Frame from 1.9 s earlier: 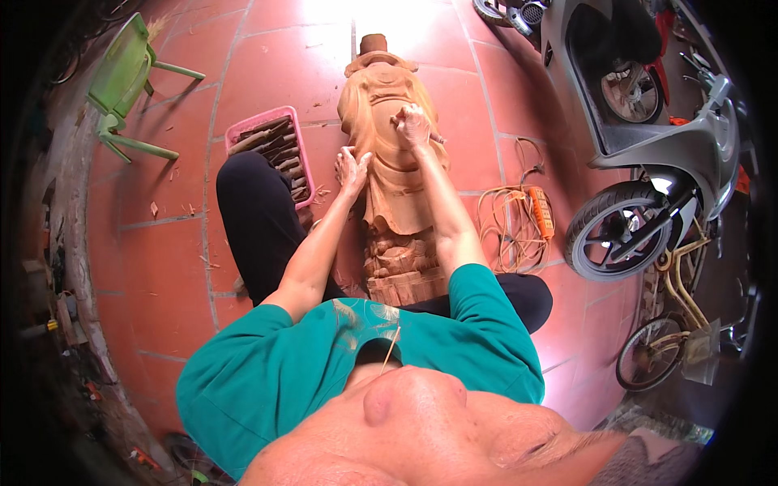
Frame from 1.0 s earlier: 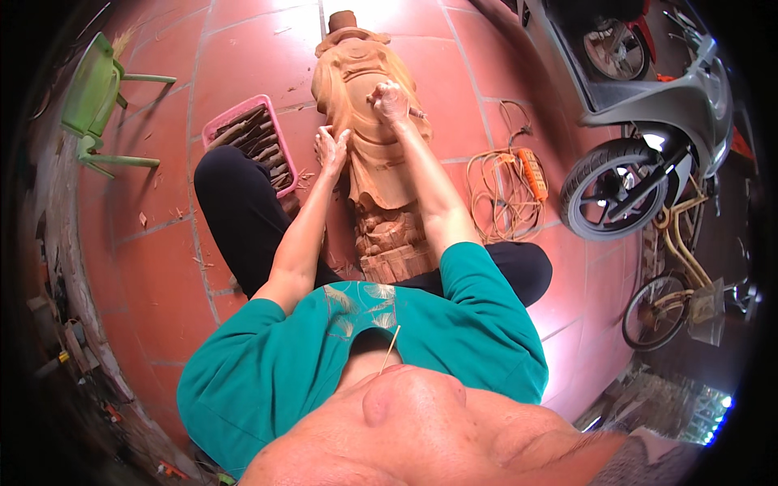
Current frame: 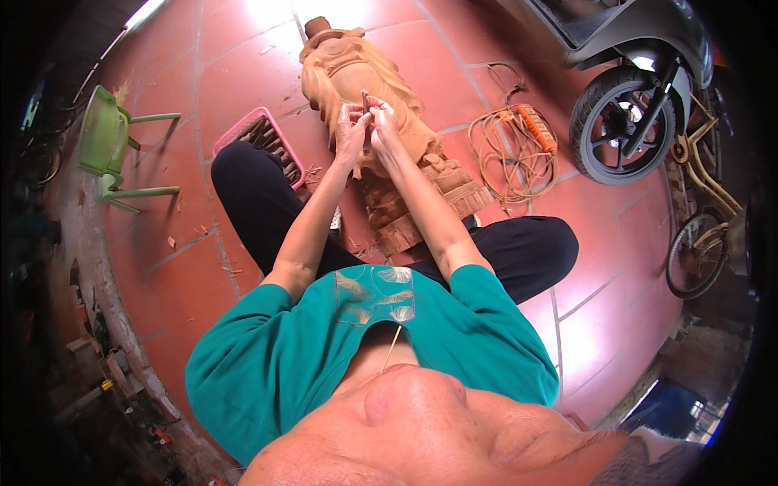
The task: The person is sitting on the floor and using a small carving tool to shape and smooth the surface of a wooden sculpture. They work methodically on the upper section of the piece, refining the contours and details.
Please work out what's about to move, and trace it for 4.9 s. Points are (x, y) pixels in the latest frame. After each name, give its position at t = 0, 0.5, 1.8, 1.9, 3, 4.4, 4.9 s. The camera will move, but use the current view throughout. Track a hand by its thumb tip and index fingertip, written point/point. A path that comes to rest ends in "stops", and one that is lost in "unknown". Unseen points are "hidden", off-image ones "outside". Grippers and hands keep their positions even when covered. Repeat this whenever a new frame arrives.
small wood carving tool: (366, 102) (331, 93) (334, 108) (335, 109) (342, 100) (341, 106) (348, 98)
left hand: (367, 113)/(362, 107) (342, 91)/(340, 91) (362, 100)/(353, 102) (364, 98)/(354, 100) (372, 88)/(363, 88) (370, 93)/(359, 93) (374, 89)/(366, 88)
right hand: (367, 109)/(366, 98) (402, 102)/(407, 98) (395, 106)/(398, 107) stops

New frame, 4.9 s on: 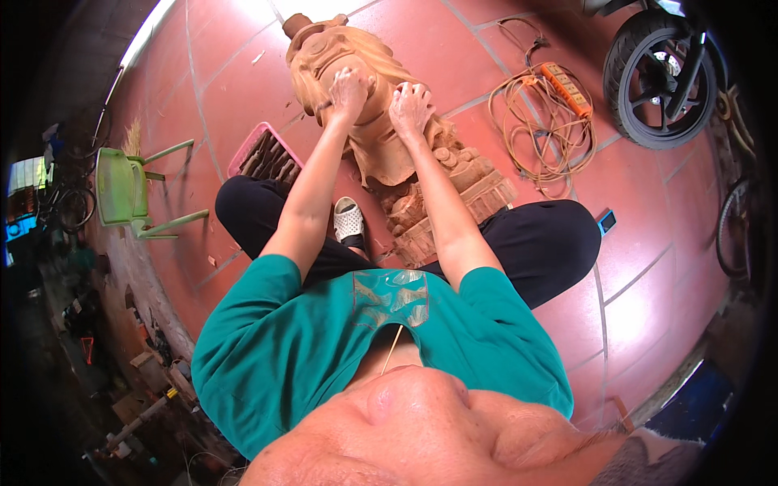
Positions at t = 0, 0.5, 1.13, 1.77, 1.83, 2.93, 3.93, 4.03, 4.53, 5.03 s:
small wood carving tool: (344, 95) (349, 87) (343, 101) (343, 109) (341, 112) (341, 110) (338, 103) (339, 109) (322, 121) (329, 119)
left hand: (370, 79)/(361, 80) (374, 76)/(364, 76) (370, 84)/(361, 86) (370, 88)/(362, 91) (367, 94)/(359, 98) (362, 89)/(356, 91) (361, 84)/(357, 85) (358, 95)/(358, 90) (336, 103)/(334, 101) (346, 100)/(345, 102)

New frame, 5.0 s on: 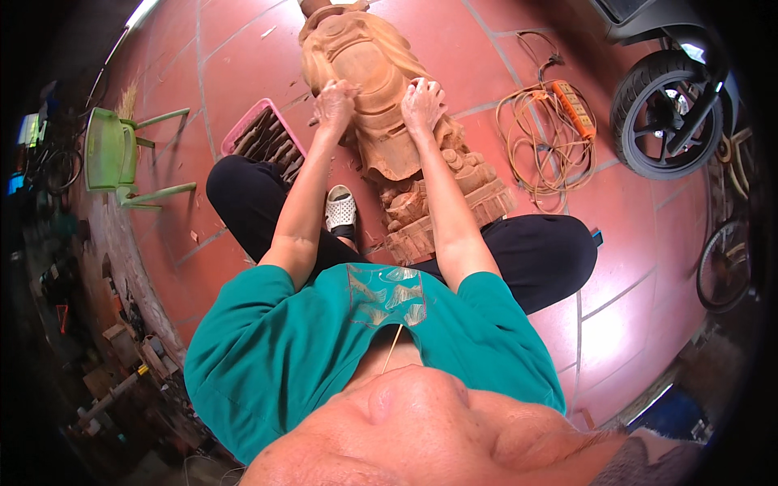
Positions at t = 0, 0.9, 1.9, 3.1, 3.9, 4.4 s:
left hand: (353, 88)/(352, 91) (349, 87)/(343, 90) (358, 87)/(354, 87) (352, 86)/(345, 86) (349, 74)/(341, 77) (368, 78)/(359, 80)

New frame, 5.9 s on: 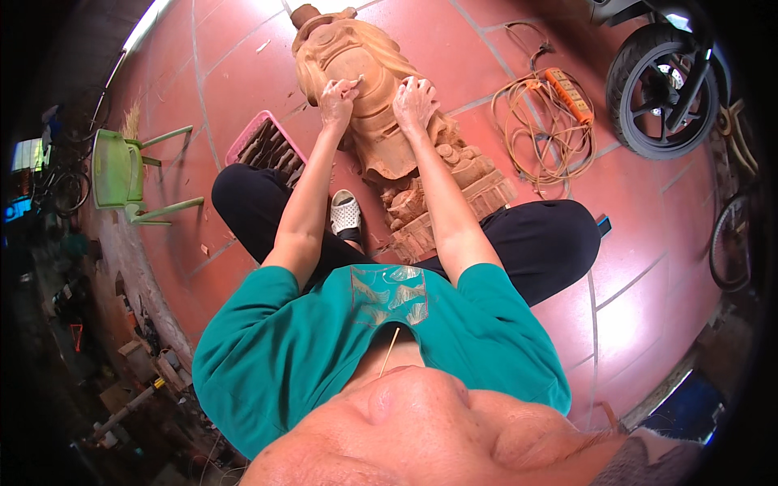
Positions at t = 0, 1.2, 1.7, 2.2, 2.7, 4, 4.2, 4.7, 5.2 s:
small wood carving tool: (340, 96) (339, 76) (352, 75) (353, 72) (359, 80) (365, 91) (345, 104) (318, 100) (316, 103)
left hand: (357, 86)/(354, 83) (356, 61)/(357, 59) (371, 65)/(368, 63) (373, 68)/(368, 67) (378, 74)/(374, 74) (377, 78)/(381, 75) (361, 95)/(364, 91) (336, 86)/(337, 86) (340, 91)/(338, 92)

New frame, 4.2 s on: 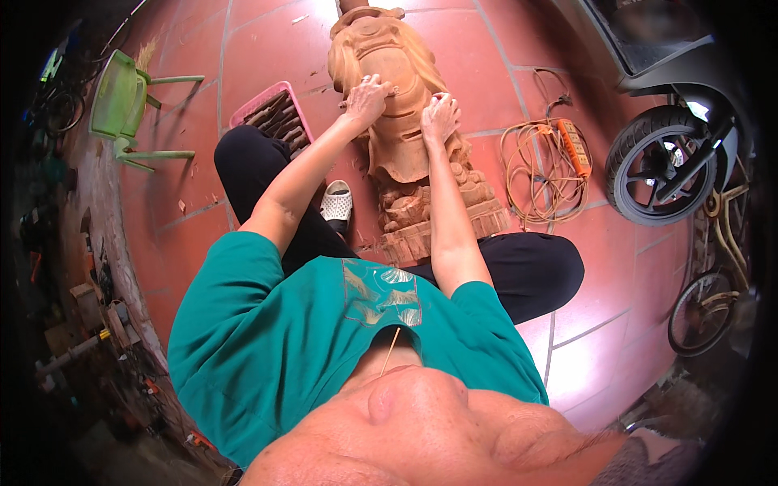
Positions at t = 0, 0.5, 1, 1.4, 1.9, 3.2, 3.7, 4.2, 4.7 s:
small wood carving tool: (366, 98) (340, 87) (337, 89) (324, 68) (333, 85) (328, 77) (338, 73) (367, 53) (356, 54)
left hand: (384, 94)/(388, 92) (362, 79)/(362, 79) (364, 84)/(361, 85) (351, 58)/(346, 60) (358, 75)/(355, 77) (355, 64)/(348, 64) (366, 55)/(359, 55) (393, 46)/(388, 46) (380, 46)/(374, 47)

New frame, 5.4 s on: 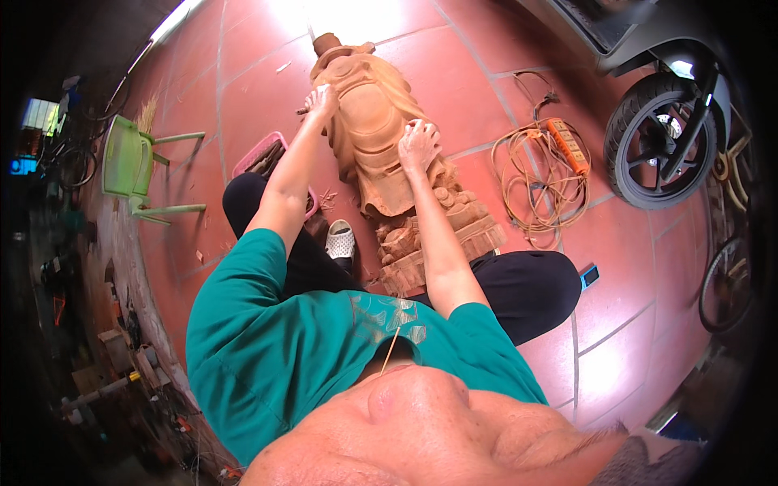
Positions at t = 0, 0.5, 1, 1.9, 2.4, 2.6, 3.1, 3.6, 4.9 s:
small wood carving tool: (316, 106) (343, 85) (322, 104) (319, 105) (304, 109) (309, 112) (347, 87) (345, 75) (400, 108)
left hand: (334, 94)/(331, 98) (363, 73)/(361, 75) (342, 92)/(340, 95) (335, 96)/(333, 97) (337, 99)/(330, 102) (333, 93)/(330, 96) (362, 82)/(361, 82) (366, 73)/(366, 77) (363, 117)/(358, 109)
right hand: (408, 126)/(413, 125) (410, 128)/(414, 126) (410, 128)/(414, 126) (410, 127)/(413, 126) (408, 127)/(412, 126) (410, 126)/(415, 125) (409, 127)/(414, 126) (409, 127)/(412, 126) (399, 117)/(399, 107)

